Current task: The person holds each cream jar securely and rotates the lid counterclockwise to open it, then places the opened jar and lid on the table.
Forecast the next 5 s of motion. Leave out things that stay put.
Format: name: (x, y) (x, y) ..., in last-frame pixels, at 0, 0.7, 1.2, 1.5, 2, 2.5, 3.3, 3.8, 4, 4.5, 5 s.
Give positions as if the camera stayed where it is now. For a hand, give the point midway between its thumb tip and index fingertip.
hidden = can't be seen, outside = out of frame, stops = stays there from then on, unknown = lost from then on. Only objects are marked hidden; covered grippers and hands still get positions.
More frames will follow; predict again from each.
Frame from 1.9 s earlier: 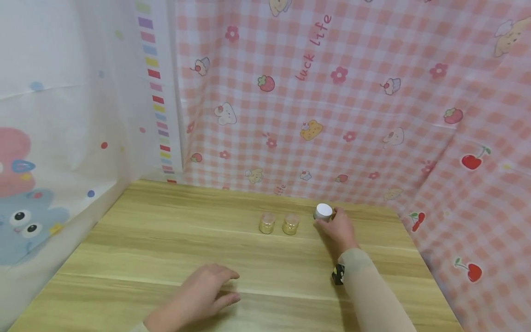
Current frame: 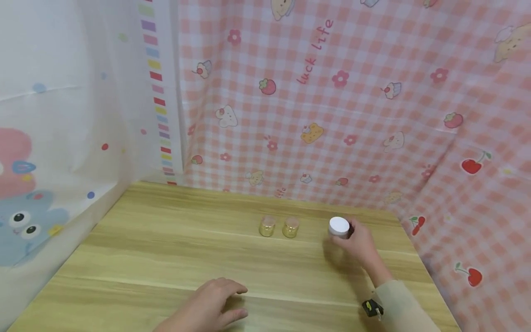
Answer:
frosted glass cream jar: (338, 231) (290, 261) (272, 268) (272, 270) (272, 272) (273, 269) (274, 269) (275, 273) stops
white jar lid: (339, 224) (285, 251) (263, 262) (261, 263) (261, 267) (262, 264) (263, 264) (263, 268) stops
left hand: (248, 296) (255, 265) (267, 258) (268, 259) (264, 260) (266, 257) (266, 260) stops
right hand: (331, 226) (283, 254) (263, 261) (262, 262) (260, 266) (260, 262) (263, 263) (263, 268) stops

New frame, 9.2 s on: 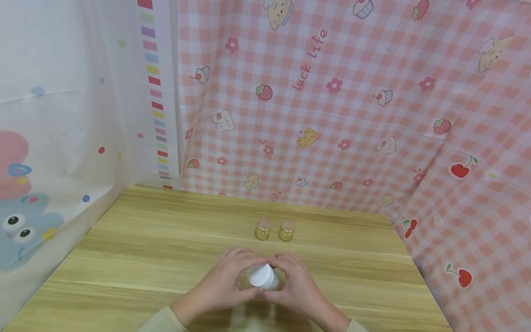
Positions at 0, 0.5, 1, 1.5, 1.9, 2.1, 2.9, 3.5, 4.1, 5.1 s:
frosted glass cream jar: (271, 281) (271, 281) (270, 284) (271, 285) (270, 287) (270, 287) (268, 289) (267, 286) (269, 272) (221, 250)
white jar lid: (261, 276) (260, 275) (260, 279) (260, 281) (258, 281) (258, 283) (258, 284) (252, 280) (230, 265) (192, 250)
left hand: (265, 271) (265, 271) (261, 274) (261, 274) (262, 277) (263, 279) (260, 281) (255, 274) (235, 259) (199, 245)
right hand: (260, 274) (259, 274) (259, 279) (259, 280) (257, 279) (258, 280) (256, 281) (260, 281) (263, 270) (220, 249)

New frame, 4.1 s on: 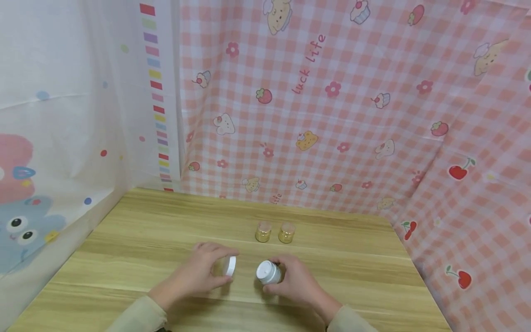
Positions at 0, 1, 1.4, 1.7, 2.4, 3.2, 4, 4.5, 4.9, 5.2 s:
frosted glass cream jar: (269, 273) (221, 251) (216, 252) stops
white jar lid: (230, 267) (193, 252) stops
small gold cream jar with lid: (263, 231) (263, 231) (263, 231) (263, 231) (263, 231) (263, 231) (262, 229) (261, 231) (272, 245) (274, 263)
left hand: (236, 261) (199, 247) (197, 247) (198, 246) (197, 247) (230, 257) (243, 275) (243, 277) (247, 269) (256, 260)
right hand: (263, 271) (220, 251) (214, 252) (215, 251) (217, 252) (263, 241) (261, 230) (259, 231) (265, 245) (267, 263)

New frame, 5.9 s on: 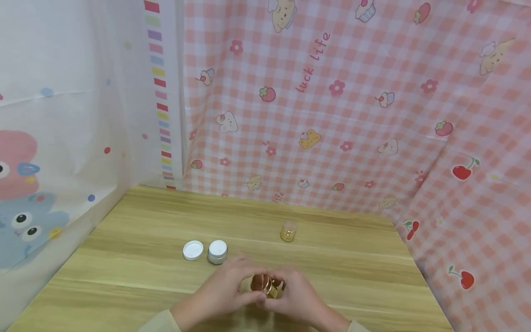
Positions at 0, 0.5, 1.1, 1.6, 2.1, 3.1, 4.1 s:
right hand: (257, 289) (255, 286) (256, 280) (263, 285) (263, 286) (263, 278) (263, 278)

